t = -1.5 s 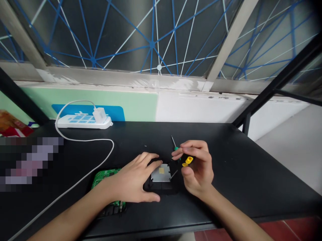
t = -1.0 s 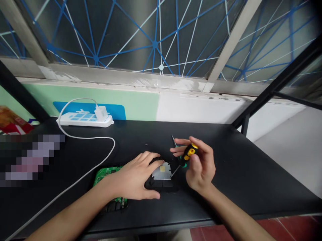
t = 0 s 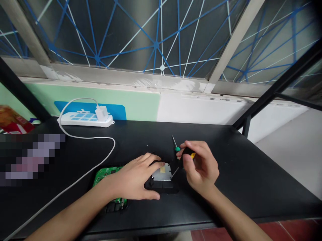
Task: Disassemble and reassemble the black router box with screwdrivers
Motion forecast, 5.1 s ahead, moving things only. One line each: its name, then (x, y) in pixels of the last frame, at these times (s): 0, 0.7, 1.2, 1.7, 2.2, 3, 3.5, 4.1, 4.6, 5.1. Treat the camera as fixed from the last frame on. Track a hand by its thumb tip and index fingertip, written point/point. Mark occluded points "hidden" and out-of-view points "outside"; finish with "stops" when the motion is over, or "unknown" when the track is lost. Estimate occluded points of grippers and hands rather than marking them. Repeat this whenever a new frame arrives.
right hand: (184, 156)/(187, 144) (187, 152)/(191, 138) (189, 149)/(194, 136) (189, 149)/(193, 137) (189, 150)/(193, 138) (189, 152)/(193, 140) (189, 151)/(193, 139) (187, 152)/(191, 139) (183, 154)/(190, 145) (194, 153)/(191, 141)

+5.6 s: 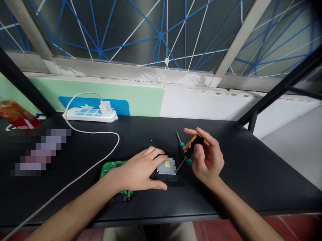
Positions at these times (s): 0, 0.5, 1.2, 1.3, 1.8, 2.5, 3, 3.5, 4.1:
yellow and black screwdriver: (189, 151) (188, 138) (183, 140) (183, 141) (184, 140) (185, 141) (186, 147) (181, 148) (180, 148)
left hand: (168, 191)/(170, 160) (169, 162)/(163, 147) (167, 168)/(165, 150) (167, 169)/(165, 150) (166, 169)/(165, 151) (166, 170)/(165, 151) (166, 176)/(165, 154) (164, 191)/(165, 154) (164, 191)/(166, 156)
right hand: (194, 146)/(197, 130) (194, 138)/(202, 129) (187, 140)/(194, 133) (188, 140)/(195, 133) (190, 140)/(197, 132) (191, 140)/(199, 133) (191, 143)/(200, 134) (180, 149)/(191, 138) (179, 150)/(189, 140)

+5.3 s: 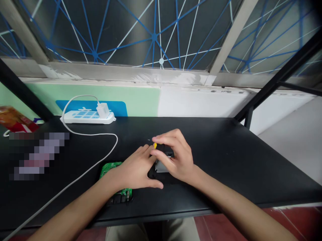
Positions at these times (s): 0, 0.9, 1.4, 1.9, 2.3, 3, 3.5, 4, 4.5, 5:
yellow and black screwdriver: (157, 149) (160, 151) (159, 147) (161, 143) (162, 146) (164, 143) (165, 144) (166, 140) (166, 144) (166, 145)
right hand: (153, 150)/(152, 141) (162, 153)/(155, 141) (162, 145)/(155, 134) (160, 145)/(156, 133) (157, 149)/(160, 140) (162, 146)/(162, 134) (160, 148)/(165, 135) (163, 144)/(166, 128) (168, 144)/(168, 130) (170, 145)/(167, 131)

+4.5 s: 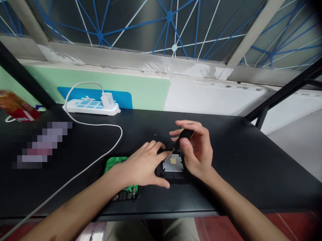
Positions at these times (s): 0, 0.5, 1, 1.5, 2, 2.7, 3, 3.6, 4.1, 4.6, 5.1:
yellow and black screwdriver: (179, 141) (179, 142) (179, 143) (180, 143) (180, 141) (180, 145) (180, 144) (179, 144) (190, 137) (189, 128) (187, 128)
left hand: (169, 188)/(171, 155) (170, 188)/(172, 154) (170, 188)/(172, 155) (170, 188)/(173, 155) (169, 188)/(173, 155) (169, 188)/(172, 156) (169, 187)/(172, 155) (168, 188)/(165, 158) (168, 189)/(163, 161) (171, 181)/(164, 160) (172, 173)/(168, 146)
right hand: (180, 141)/(182, 127) (182, 143)/(183, 127) (187, 143)/(183, 130) (184, 143)/(186, 131) (180, 145)/(183, 130) (187, 147)/(183, 134) (179, 147)/(184, 133) (180, 145)/(188, 130) (199, 129)/(205, 116) (197, 119)/(203, 114) (194, 121)/(199, 116)

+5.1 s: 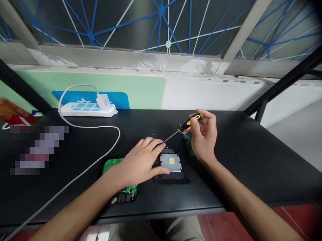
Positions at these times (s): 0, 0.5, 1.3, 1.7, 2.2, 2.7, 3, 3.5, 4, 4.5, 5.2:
yellow and black screwdriver: (184, 127) (187, 132) (182, 141) (185, 134) stops
silver metal plate with yellow pad: (171, 163) (171, 163) (171, 163) (171, 163) (171, 163) (171, 163) (171, 163) (172, 162) (171, 158) (172, 153) (170, 149)
left hand: (171, 173)/(167, 145) (171, 169)/(166, 147) (169, 183)/(168, 157) (167, 192)/(167, 157) (166, 192)/(167, 157) (165, 192)/(165, 157) (165, 191)/(165, 158) (168, 192)/(166, 157) (165, 171)/(167, 152) (168, 163)/(169, 146) (164, 158)/(167, 141)
right hand: (191, 119)/(196, 113) (188, 118)/(187, 110) (173, 135)/(173, 132) (175, 129)/(176, 125) (175, 148)/(176, 146) (172, 173)/(172, 151) (171, 180)/(169, 156) (171, 175)/(169, 155) (170, 173)/(169, 151) (171, 167)/(171, 145) (171, 162)/(170, 140)

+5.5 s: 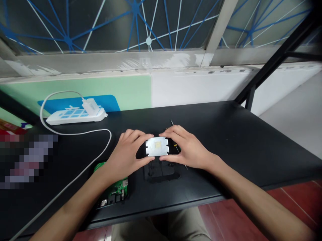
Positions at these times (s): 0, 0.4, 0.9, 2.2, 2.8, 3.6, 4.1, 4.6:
silver metal plate with yellow pad: (157, 147) (156, 152) (154, 152) (158, 159) (155, 148) (157, 142) (156, 146) (153, 150)
left hand: (152, 155)/(154, 139) (155, 160)/(154, 143) (156, 161)/(156, 142) (160, 171)/(162, 145) (156, 159)/(155, 139) (150, 152)/(150, 133) (149, 153)/(150, 136) (151, 157)/(152, 143)
right hand: (161, 161)/(160, 138) (157, 171)/(158, 142) (158, 176)/(157, 138) (153, 168)/(156, 147) (158, 154)/(158, 135) (163, 153)/(162, 132) (159, 157)/(160, 136) (156, 162)/(156, 141)

